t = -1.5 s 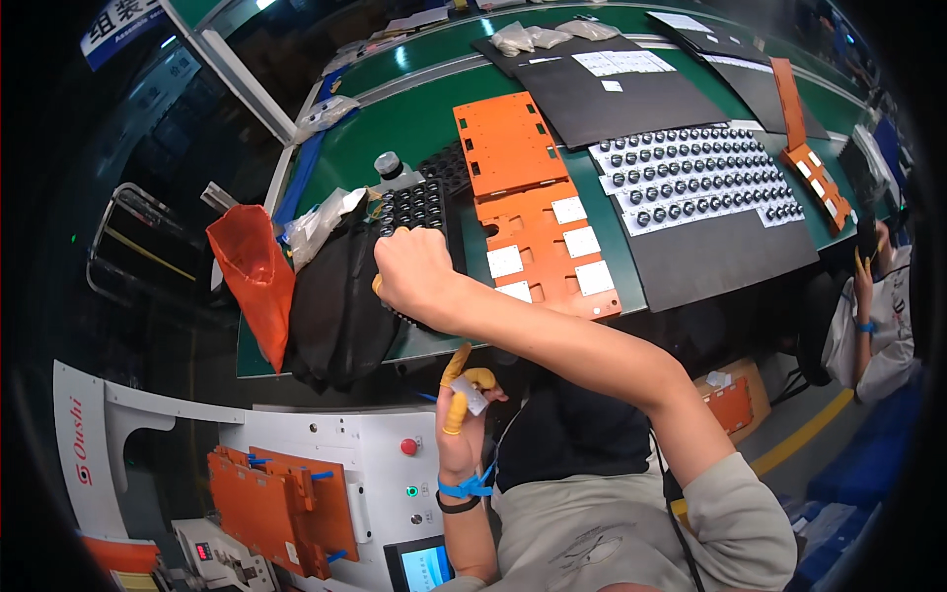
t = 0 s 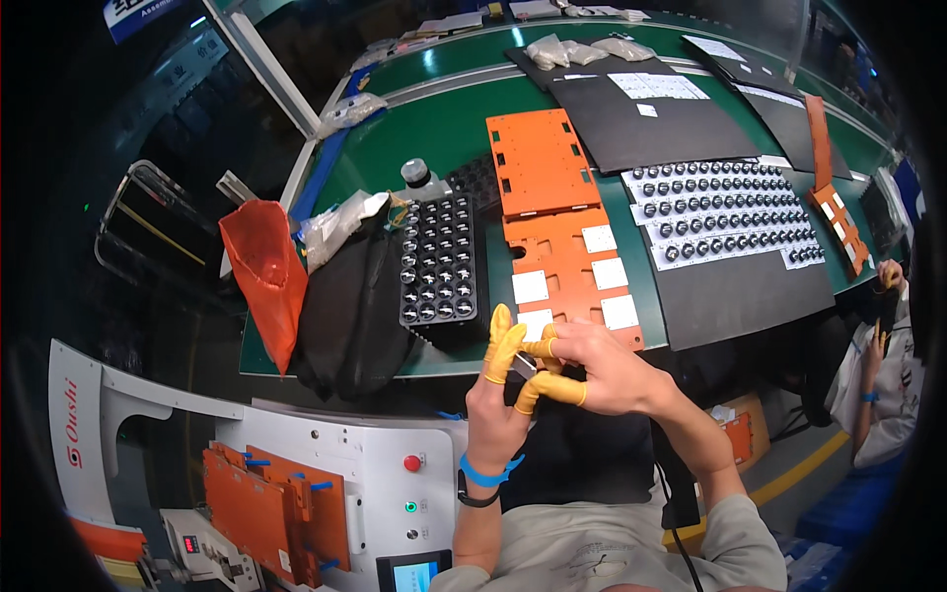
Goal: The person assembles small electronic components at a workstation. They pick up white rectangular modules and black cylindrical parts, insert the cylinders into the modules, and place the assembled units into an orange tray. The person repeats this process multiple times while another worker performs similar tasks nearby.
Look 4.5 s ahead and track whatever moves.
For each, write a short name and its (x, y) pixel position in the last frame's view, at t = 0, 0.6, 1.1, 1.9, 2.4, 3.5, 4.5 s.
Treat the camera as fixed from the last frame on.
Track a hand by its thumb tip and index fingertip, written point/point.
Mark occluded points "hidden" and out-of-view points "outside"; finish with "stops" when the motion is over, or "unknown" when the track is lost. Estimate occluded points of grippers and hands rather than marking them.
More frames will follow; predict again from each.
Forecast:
white rectangular module: (524, 364) (546, 341) (530, 294) (509, 240) (510, 245) (492, 248) (510, 247)
left hand: (546, 375)/(515, 327) (548, 367)/(522, 328) (570, 347)/(566, 345) (508, 224)/(484, 226) (501, 236)/(482, 244) (492, 259)/(476, 261) (519, 284)/(503, 258)
right hand: (533, 386)/(548, 369) (577, 349)/(579, 332) (611, 371)/(606, 348) (618, 402)/(616, 400) (626, 412)/(623, 410) (593, 424)/(588, 420) (534, 459)/(559, 458)

